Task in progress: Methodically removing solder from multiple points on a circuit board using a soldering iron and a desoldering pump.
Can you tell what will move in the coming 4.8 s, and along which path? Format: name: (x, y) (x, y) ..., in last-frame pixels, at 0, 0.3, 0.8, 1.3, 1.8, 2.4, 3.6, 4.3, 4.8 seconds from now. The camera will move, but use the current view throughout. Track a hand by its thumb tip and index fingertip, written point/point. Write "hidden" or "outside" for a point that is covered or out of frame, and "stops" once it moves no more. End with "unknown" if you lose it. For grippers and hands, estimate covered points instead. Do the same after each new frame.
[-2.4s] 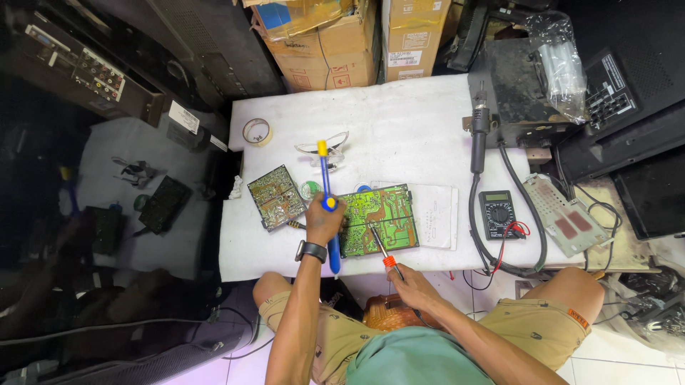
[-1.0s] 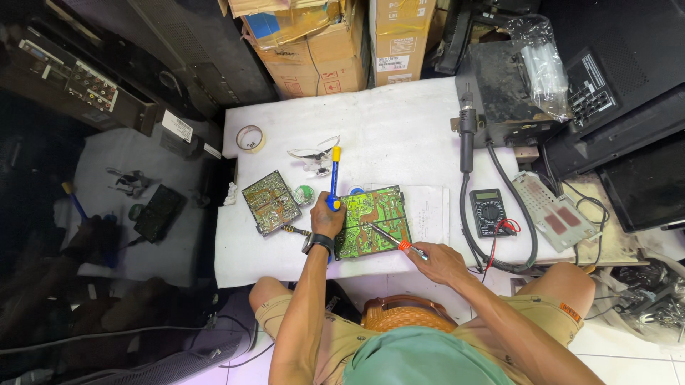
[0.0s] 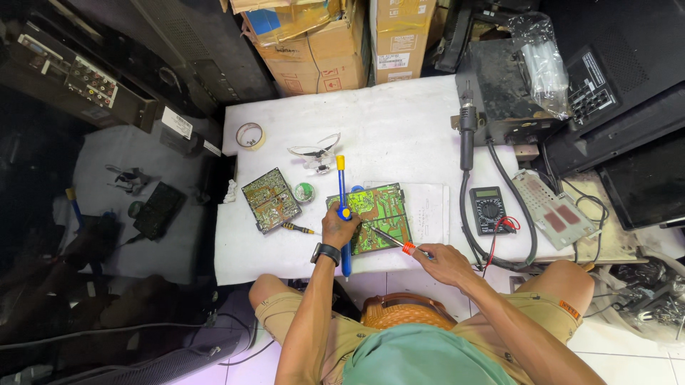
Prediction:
blue and yellow desoldering pump: (344, 215) (343, 215) (342, 215) (345, 214) (346, 214) (315, 206) (388, 277) (344, 227) (321, 209)
orange-handled soldering iron: (409, 248) (406, 247) (404, 243) (401, 243) (401, 246) (397, 249) (437, 218) (414, 235) (408, 238)
left hand: (356, 218)/(348, 214) (355, 218)/(347, 214) (354, 216)/(347, 213) (355, 217)/(347, 213) (359, 216)/(349, 213) (331, 195)/(319, 196) (383, 286)/(391, 271) (359, 235)/(350, 222) (332, 210)/(321, 197)
right hand: (412, 249)/(413, 258) (410, 248)/(412, 257) (407, 242)/(407, 252) (405, 243)/(406, 254) (400, 248)/(402, 261) (399, 252)/(405, 269) (444, 222)/(434, 235) (419, 243)/(419, 238) (413, 242)/(415, 237)

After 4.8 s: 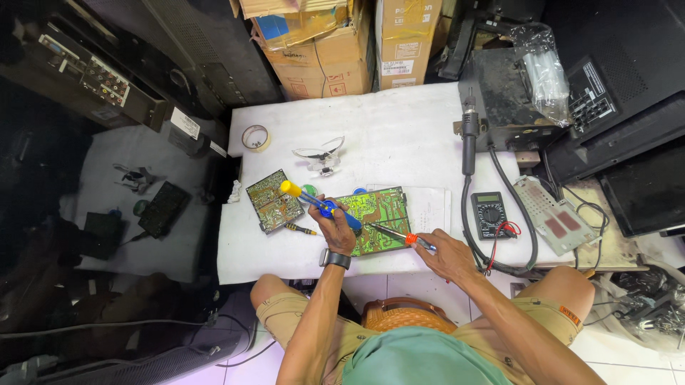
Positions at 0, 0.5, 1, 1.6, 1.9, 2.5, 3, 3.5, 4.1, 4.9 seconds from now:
blue and yellow desoldering pump: (325, 209) (326, 210) (327, 211) (327, 213) (327, 213) (329, 213) (329, 211) (328, 207) (345, 187) (341, 209)
orange-handled soldering iron: (411, 240) (411, 234) (414, 230) (411, 233) (410, 231) (412, 231) (412, 231) (411, 230) (412, 230) (446, 240)
left hand: (336, 210)/(326, 197) (339, 212)/(327, 197) (340, 214)/(328, 199) (341, 218)/(328, 201) (342, 217)/(329, 200) (343, 216)/(330, 200) (343, 216)/(330, 200) (340, 211)/(329, 194) (356, 193)/(347, 177) (357, 215)/(348, 196)
right hand: (416, 243)/(418, 239) (417, 238)/(418, 232) (419, 234)/(420, 226) (417, 238)/(417, 231) (418, 236)/(416, 230) (419, 234)/(417, 230) (419, 234)/(417, 230) (419, 233)/(417, 230) (420, 233)/(418, 230) (454, 245)/(453, 240)

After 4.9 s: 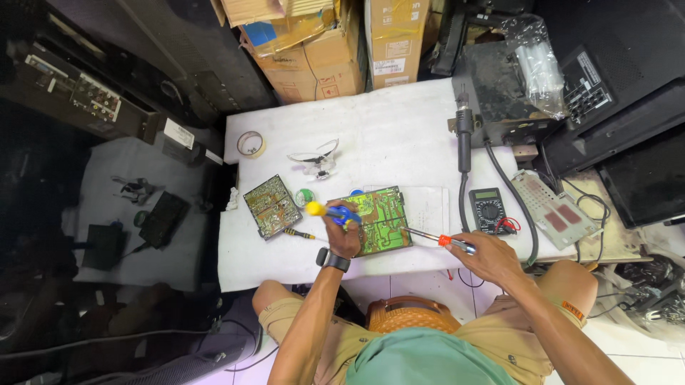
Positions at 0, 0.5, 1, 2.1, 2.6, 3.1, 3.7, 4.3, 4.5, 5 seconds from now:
blue and yellow desoldering pump: (336, 214) (316, 227) (333, 234) (339, 237) (344, 235) (380, 266) (415, 291) (423, 273) (367, 233) (328, 218)
orange-handled soldering iron: (444, 241) (433, 236) (421, 213) (449, 224) (439, 219) (456, 207) (468, 228) (493, 199) (465, 206) (425, 237)
large green circuit board: (370, 222) (370, 222) (374, 228) (385, 225) (386, 228) stops
left hand: (352, 220)/(343, 201) (338, 223)/(323, 222) (356, 239)/(332, 229) (365, 238)/(340, 229) (360, 240)/(344, 232) (383, 278)/(381, 258) (449, 310)/(434, 281) (434, 292)/(427, 267) (391, 240)/(376, 230) (343, 206)/(335, 210)
right hand: (452, 246)/(451, 240) (435, 241)/(438, 247) (400, 239)/(412, 230) (425, 233)/(440, 238) (419, 235)/(432, 235) (448, 212)/(448, 231) (451, 245)/(445, 255) (472, 210)/(466, 231) (461, 217)/(470, 212) (427, 242)/(433, 236)

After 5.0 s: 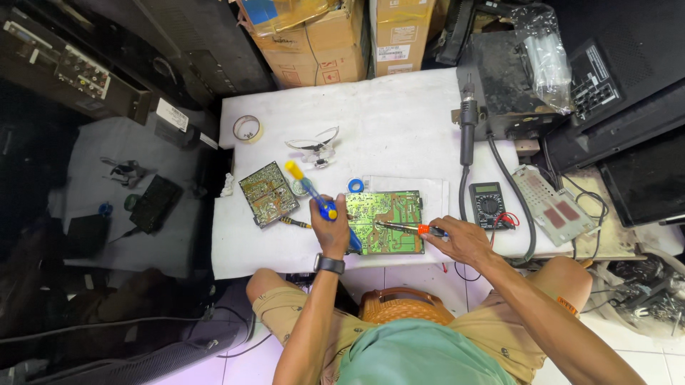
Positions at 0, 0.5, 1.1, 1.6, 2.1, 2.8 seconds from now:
blue and yellow desoldering pump: (326, 209) (336, 193) (331, 201) (341, 182) (352, 208) (350, 212)
left hand: (342, 197)/(333, 201) (349, 200)/(336, 192) (347, 213)/(335, 205) (350, 191)/(341, 183) (371, 212)/(362, 208) (368, 214)/(360, 210)

